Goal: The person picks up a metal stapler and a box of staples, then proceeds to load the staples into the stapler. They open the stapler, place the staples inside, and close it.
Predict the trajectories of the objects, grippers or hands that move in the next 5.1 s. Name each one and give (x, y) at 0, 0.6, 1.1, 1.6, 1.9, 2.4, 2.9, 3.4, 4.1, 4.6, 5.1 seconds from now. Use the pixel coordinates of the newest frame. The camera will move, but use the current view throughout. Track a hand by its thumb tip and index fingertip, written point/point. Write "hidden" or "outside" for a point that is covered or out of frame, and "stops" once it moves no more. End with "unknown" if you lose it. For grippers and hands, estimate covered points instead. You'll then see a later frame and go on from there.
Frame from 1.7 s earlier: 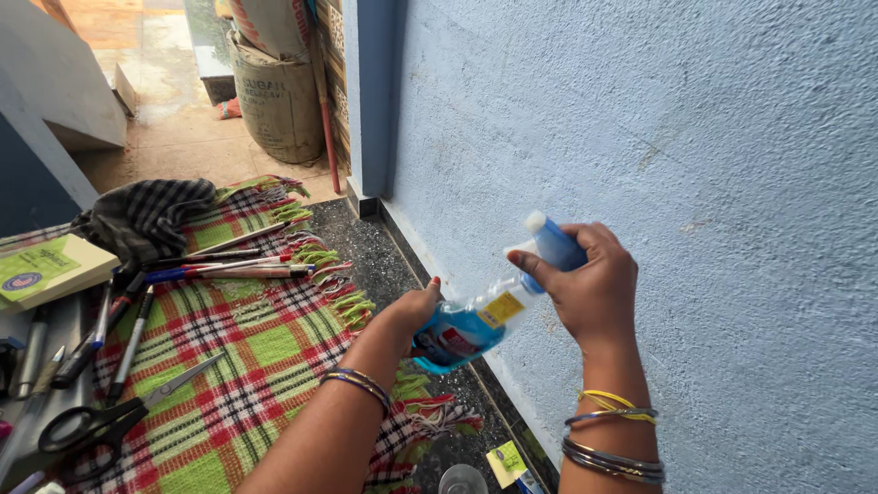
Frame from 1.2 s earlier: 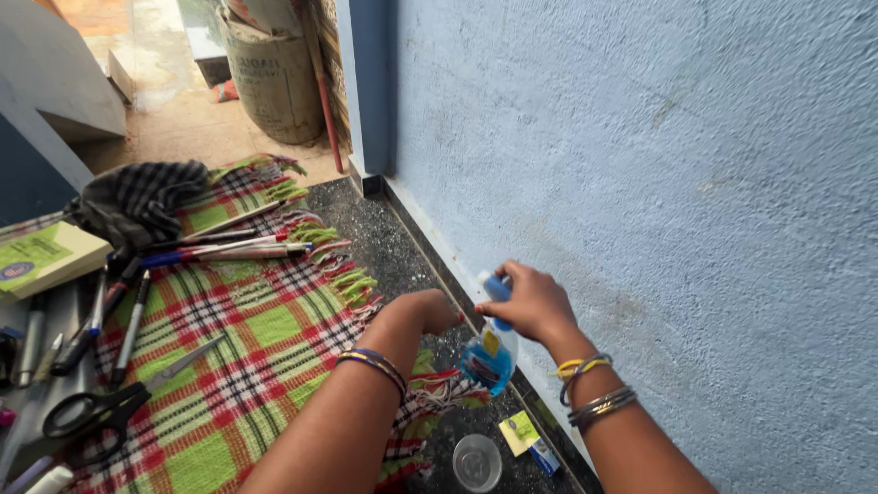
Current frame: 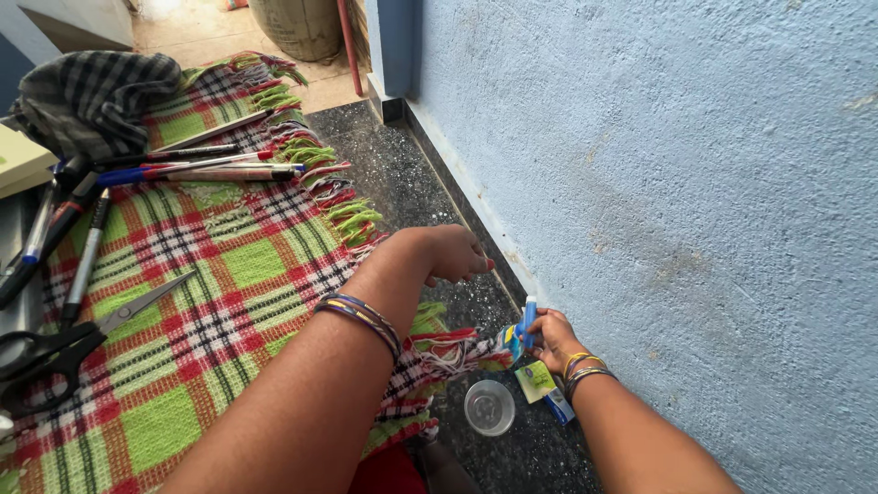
blue spray bottle: (516, 338) (504, 304) (497, 296) (492, 294) stops
black and grey checkered cloth: (93, 100) (93, 100) (93, 100) (93, 100) (93, 100) (93, 100) (93, 100) (93, 79) outside outside outside
left hand: (494, 268)/(479, 269) (498, 272)/(484, 270) (497, 276)/(483, 273) (495, 266)/(487, 261) (488, 207)/(494, 199) (331, 119)/(336, 93) (131, 161)/(115, 137) (139, 120)/(107, 103) outside outside unknown
right hand: (532, 329)/(534, 311) (525, 296)/(524, 276) (515, 274)/(513, 256) (508, 276)/(509, 266) (510, 261)/(518, 256) (397, 110)/(385, 95) (188, 210)/(188, 187) (130, 225)/(138, 208) (149, 198)/(143, 166) (151, 196)/(148, 160) (155, 176)/(167, 143)

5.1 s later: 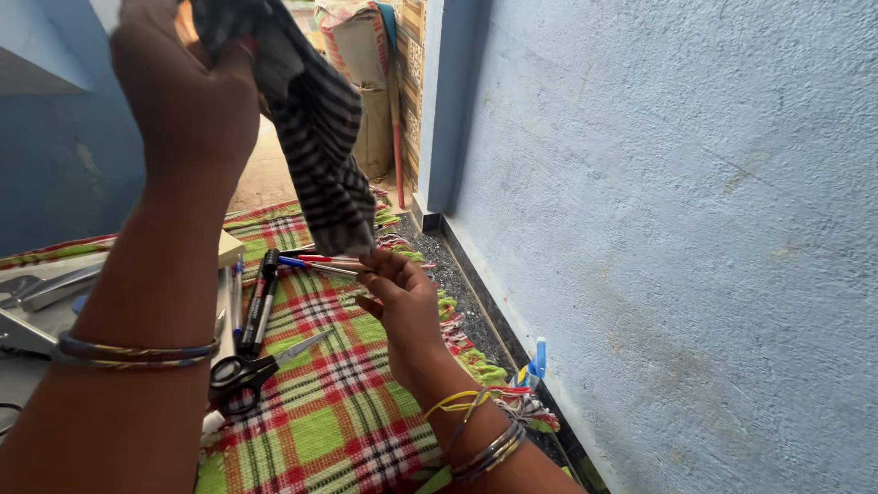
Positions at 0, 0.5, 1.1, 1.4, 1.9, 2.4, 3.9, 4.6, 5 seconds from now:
black and grey checkered cloth: (309, 123) (372, 142) (351, 227) (352, 242) (359, 260) (369, 287) (602, 320) (570, 292) (560, 347)
left hand: (240, 45)/outside (302, 57)/(330, 37) (345, 96)/(311, 147) (330, 56)/(310, 148) (299, 129)/(280, 163) (223, 197)/(310, 213) (569, 301)/(563, 278) (552, 285)/(548, 273) (519, 354)/(522, 352)
right hand: (370, 275)/(370, 255) (351, 285)/(367, 240) (440, 224)/(375, 228) (407, 239)/(357, 249) (418, 247)/(391, 241) (404, 256)/(389, 249) (643, 295)/(640, 285) (595, 314)/(595, 301) (588, 367)/(583, 359)

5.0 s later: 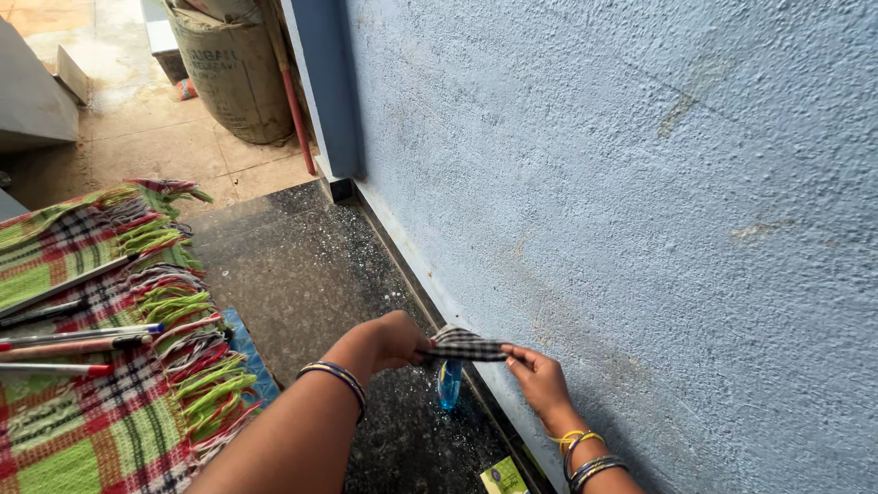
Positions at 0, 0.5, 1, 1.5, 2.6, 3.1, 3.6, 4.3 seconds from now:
black and grey checkered cloth: (466, 346) (466, 358) (446, 358) stops
left hand: (417, 359)/(424, 353) (434, 360)/(410, 358) (441, 348)/(433, 345) (441, 326)/(436, 319) unknown
right hand: (508, 360)/(503, 349) (503, 389)/(499, 382) (508, 387)/(507, 376) (511, 368)/(509, 359) outside unknown

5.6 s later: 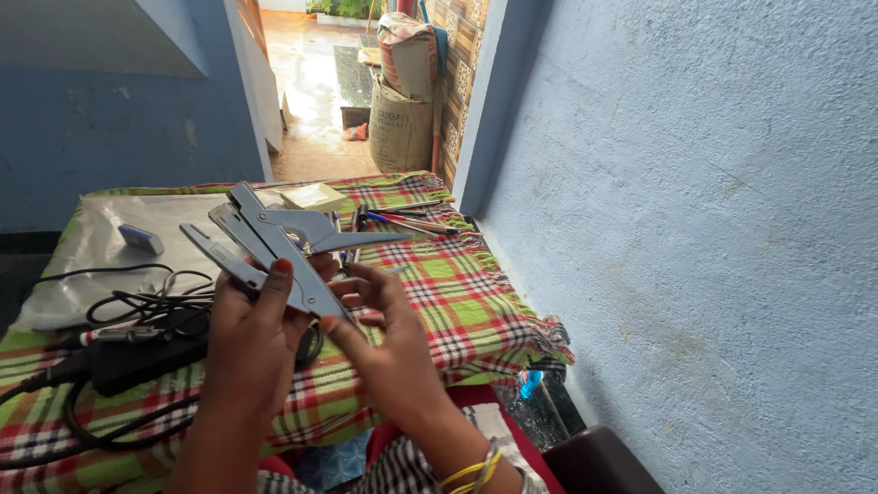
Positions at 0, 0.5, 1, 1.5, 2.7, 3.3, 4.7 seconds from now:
metal plier stapler: (281, 250) (350, 299) (300, 321) (308, 307) (302, 321) stops
left hand: (280, 262)/(289, 246) (323, 299)/(336, 299) (253, 305)/(260, 298) (283, 328)/(277, 304) (218, 354)/(209, 321) (215, 356)/(210, 325) (225, 371)/(214, 333)
right hand: (327, 322)/(348, 268) (450, 270)/(449, 243) (427, 322)/(405, 317) (358, 287)/(331, 294) (397, 292)/(375, 298) (402, 307)/(374, 294) (365, 302)/(367, 302)

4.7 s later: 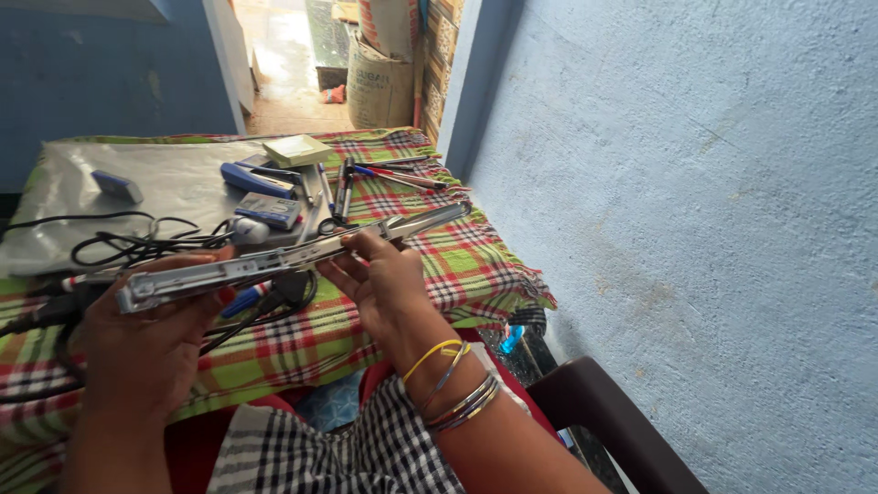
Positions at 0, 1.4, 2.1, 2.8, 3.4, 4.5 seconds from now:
metal plier stapler: (288, 257) (220, 276) (103, 308) (124, 280) (309, 246) (321, 254)
left hand: (214, 298)/(200, 261) (191, 326)/(231, 315) (90, 315)/(124, 284) (116, 317)/(176, 293) (297, 214)/(329, 228) (305, 227)/(348, 231)
right hand: (350, 236)/(353, 237) (194, 325)/(253, 196) (293, 259)/(340, 218) (364, 239)/(361, 232) (395, 241)/(424, 211) (404, 240)/(431, 214)

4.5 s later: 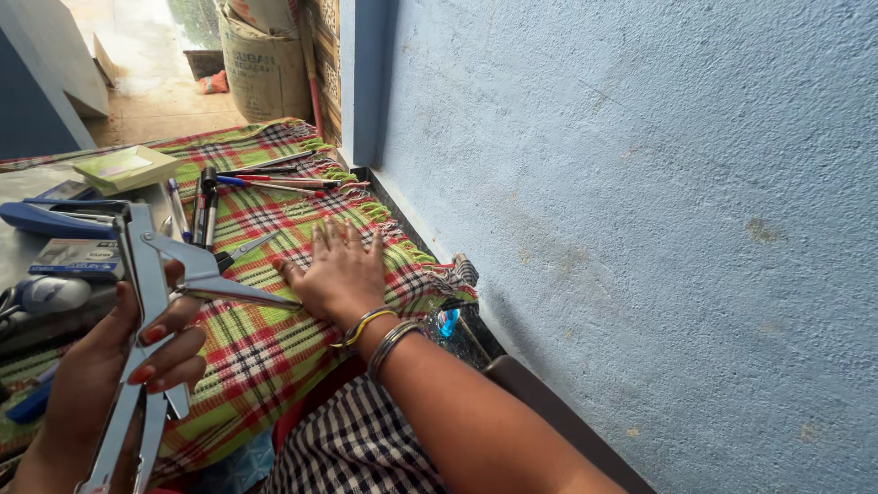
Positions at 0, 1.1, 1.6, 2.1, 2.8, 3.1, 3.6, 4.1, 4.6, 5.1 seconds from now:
metal plier stapler: (154, 309) (166, 272) (164, 266) (82, 279) (35, 283) (25, 283) (50, 279) (52, 274) (38, 278) (17, 287)
bunch of pens: (274, 180) (279, 173) (256, 177) (238, 215) (276, 242) stops
left hand: (121, 279)/(188, 272) (131, 269)/(188, 261) (132, 270)/(190, 260) (38, 277)/(110, 253) outside/(67, 265) outside/(61, 263) (33, 355)/(55, 286) (34, 348)/(59, 282) (27, 355)/(50, 286) outside/(53, 272)
right hand: (285, 261)/(318, 222) (247, 184)/(259, 160) (258, 186)/(263, 181) (229, 241)/(274, 230) (251, 220)/(244, 186) (270, 234)/(259, 209) (300, 215)/(292, 213) (373, 159)/(315, 187) (306, 173)/(298, 169) (253, 177)/(251, 169)

